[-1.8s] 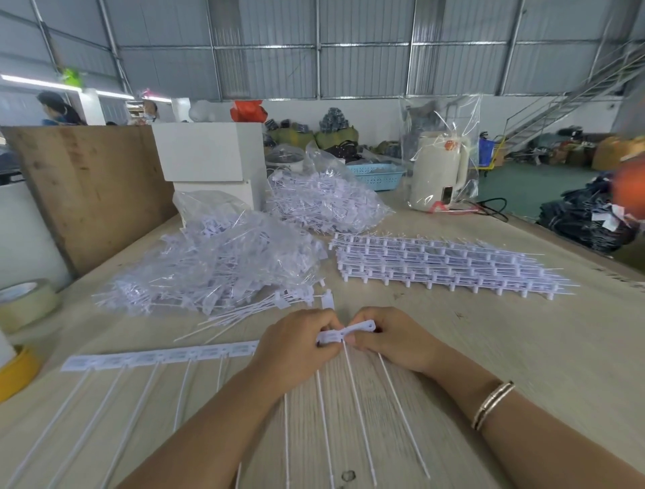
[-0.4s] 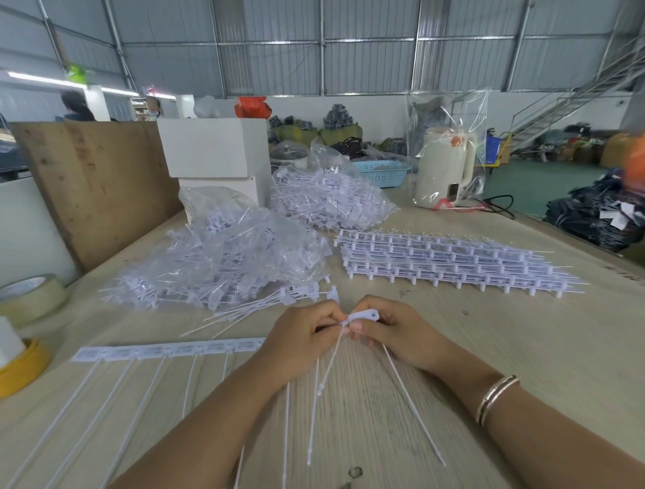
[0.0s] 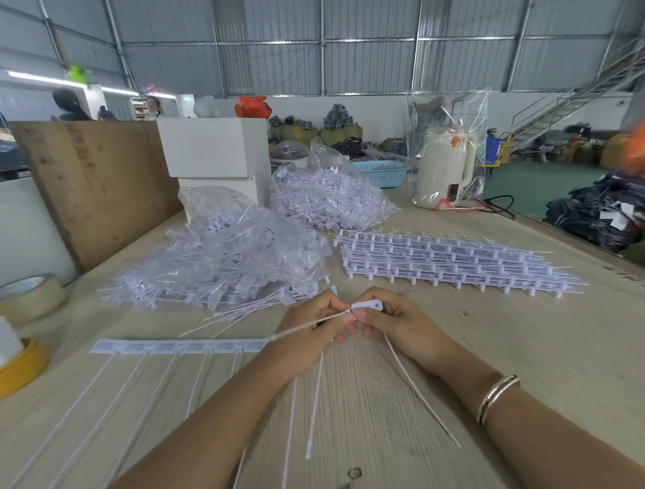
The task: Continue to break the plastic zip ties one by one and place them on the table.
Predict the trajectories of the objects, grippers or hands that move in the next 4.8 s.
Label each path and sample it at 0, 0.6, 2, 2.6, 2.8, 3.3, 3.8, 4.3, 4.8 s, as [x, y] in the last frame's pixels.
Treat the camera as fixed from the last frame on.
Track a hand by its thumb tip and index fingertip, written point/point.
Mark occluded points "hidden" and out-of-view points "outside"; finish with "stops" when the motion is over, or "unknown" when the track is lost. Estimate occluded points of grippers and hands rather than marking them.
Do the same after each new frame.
strip of white zip ties: [232, 346] [232, 344] [244, 340] [242, 342] [248, 343] [239, 342] [246, 339] [249, 343] [258, 337]
single white zip tie: [413, 385] [363, 381] stops
single white zip tie: hidden hidden hidden [406, 397] [406, 394] [405, 398] [355, 382] stops
left hand: [350, 314]/[352, 320] [360, 321]/[363, 289] [340, 331]/[343, 317] [347, 320]/[343, 325] [348, 312]/[353, 322] [355, 328]/[350, 321] [359, 331]/[355, 305] [345, 325]/[341, 317] [345, 328]/[347, 322]
right hand: [352, 311]/[349, 317] [360, 300]/[355, 303] [353, 307]/[357, 325] [347, 311]/[346, 321] [352, 306]/[352, 314] [359, 319]/[349, 303] [340, 319]/[341, 335] [339, 325]/[344, 334] [346, 319]/[359, 327]

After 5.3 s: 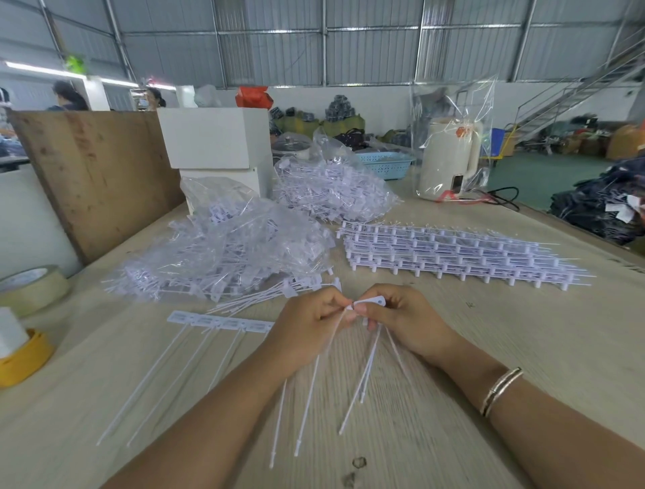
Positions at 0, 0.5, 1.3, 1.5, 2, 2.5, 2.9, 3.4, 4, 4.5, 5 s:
single white zip tie: [400, 363] [412, 382] [412, 383] [412, 383] [412, 383] [412, 383] [412, 383] hidden hidden hidden hidden
single white zip tie: hidden hidden hidden hidden [401, 391] [406, 387] [391, 381] hidden hidden hidden hidden
left hand: [354, 313]/[352, 311] [354, 317]/[350, 294] [347, 316]/[357, 291] [343, 310]/[350, 296] [344, 311]/[346, 303] [354, 311]/[354, 308] [348, 312]/[347, 293] [352, 315]/[355, 282] [344, 305]/[350, 293] [344, 306]/[350, 294] [348, 305]/[353, 298]
right hand: [355, 305]/[351, 310] [363, 306]/[368, 305] [365, 293]/[364, 308] [363, 294]/[364, 311] [349, 311]/[348, 310] [355, 305]/[350, 310] [361, 300]/[362, 299] [342, 304]/[343, 316] [350, 302]/[356, 315] [353, 303]/[349, 302] [353, 300]/[348, 298]

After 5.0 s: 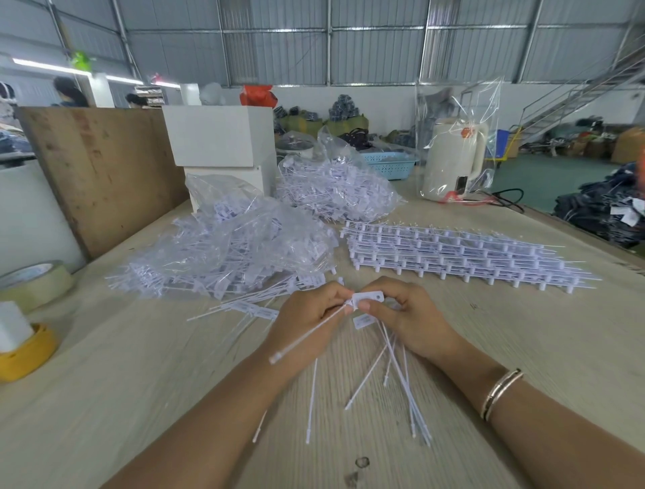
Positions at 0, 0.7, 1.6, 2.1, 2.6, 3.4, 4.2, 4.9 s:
strip of white zip ties: [270, 314] [266, 318] [300, 330] [305, 316] [307, 316] [304, 314] [328, 317] [339, 316]
single white zip tie: hidden hidden hidden [420, 382] [433, 371] [419, 357] hidden hidden
left hand: [352, 304]/[357, 297] [347, 306]/[352, 289] [357, 310]/[354, 294] [353, 310]/[356, 293] [355, 313]/[360, 300] [344, 282]/[348, 274] [361, 312]/[361, 292] [352, 308]/[358, 303]
right hand: [357, 300]/[352, 297] [361, 306]/[362, 299] [362, 294]/[364, 314] [356, 296]/[352, 298] [360, 297]/[355, 296] [390, 269]/[386, 274] [362, 293]/[366, 307] [355, 299]/[365, 308]

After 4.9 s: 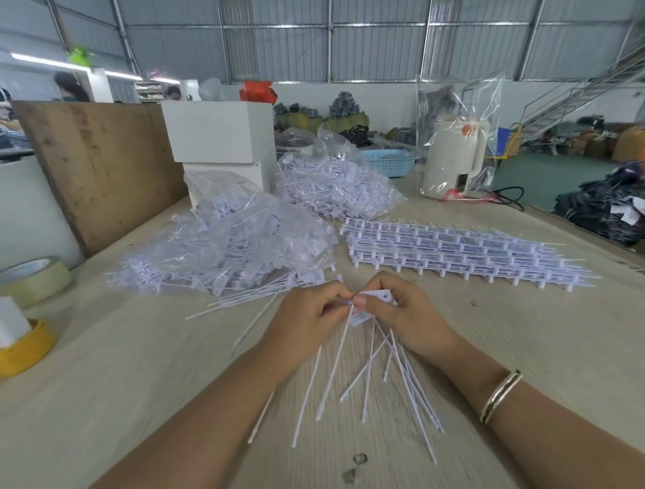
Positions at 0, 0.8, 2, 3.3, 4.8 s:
strip of white zip ties: [338, 313] [336, 311] [350, 304] [347, 298] [350, 302]
left hand: [351, 304]/[357, 299] [354, 300]/[360, 299] [349, 309]/[363, 288] [353, 297]/[357, 285] [337, 316]/[362, 287]
right hand: [354, 296]/[363, 305] [359, 292]/[356, 295] [366, 292]/[362, 303] [359, 291]/[354, 295] [365, 290]/[362, 302]

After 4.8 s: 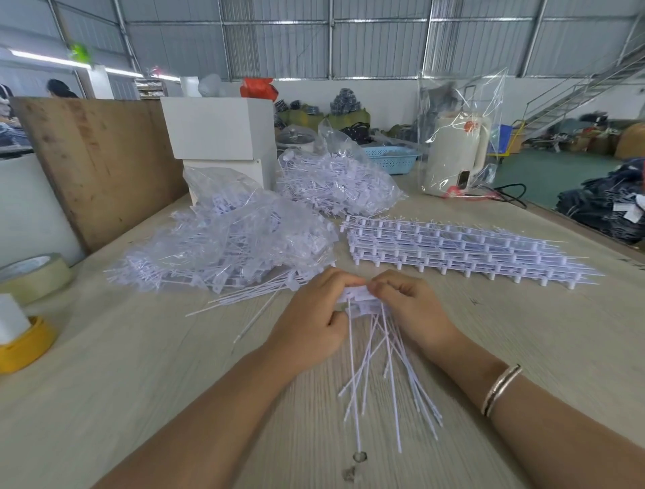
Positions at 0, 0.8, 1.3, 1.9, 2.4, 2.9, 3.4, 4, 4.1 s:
strip of white zip ties: [353, 295] [350, 295] [349, 302] [350, 297] [325, 296] [318, 302] hidden hidden hidden
single white zip tie: hidden hidden [384, 387] [388, 384] [369, 361] hidden hidden hidden hidden
bunch of loose white zip ties: [381, 348] [381, 348] [381, 348] [381, 348] [381, 348] [373, 336] [356, 332] [335, 311] [333, 305]
left hand: [340, 309]/[364, 281] [345, 299]/[348, 290] [348, 313]/[353, 303] [355, 304]/[356, 300] [334, 295]/[336, 286] [313, 298]/[313, 272] [350, 299]/[328, 315] [338, 318]/[323, 301] [325, 314]/[320, 296]
right hand: [368, 284]/[364, 296] [352, 298]/[346, 298] [353, 304]/[351, 309] [355, 299]/[353, 306] [360, 295]/[368, 303] [378, 281]/[384, 276] [362, 298]/[367, 264] [376, 305]/[350, 280] [383, 301]/[357, 279]

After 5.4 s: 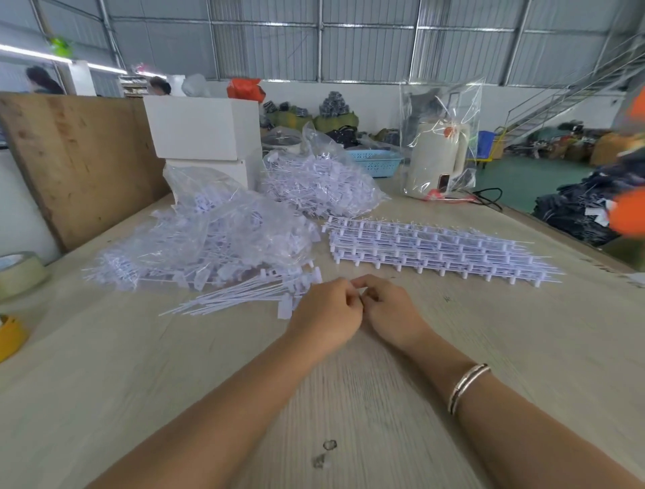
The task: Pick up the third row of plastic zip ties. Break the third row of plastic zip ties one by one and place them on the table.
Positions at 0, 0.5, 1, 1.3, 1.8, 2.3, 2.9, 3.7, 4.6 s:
strip of white zip ties: [428, 230] [429, 231] [419, 229] [415, 247] [428, 258] [401, 245] [399, 251] [372, 316] [280, 269]
left hand: [354, 292]/[359, 297] [350, 236]/[350, 248] [316, 191]/[317, 193] [312, 204]/[308, 220] [357, 238]/[360, 234] [329, 213]/[287, 217] [365, 244]/[369, 245] [343, 242]/[353, 241] [332, 238]/[340, 261]
right hand: [366, 298]/[343, 288] [374, 285]/[356, 260] [381, 286]/[367, 273] [415, 244]/[396, 246] [413, 244]/[398, 244] [467, 241]/[438, 244] [433, 232]/[401, 282] [456, 255]/[443, 251] [411, 252]/[402, 252]

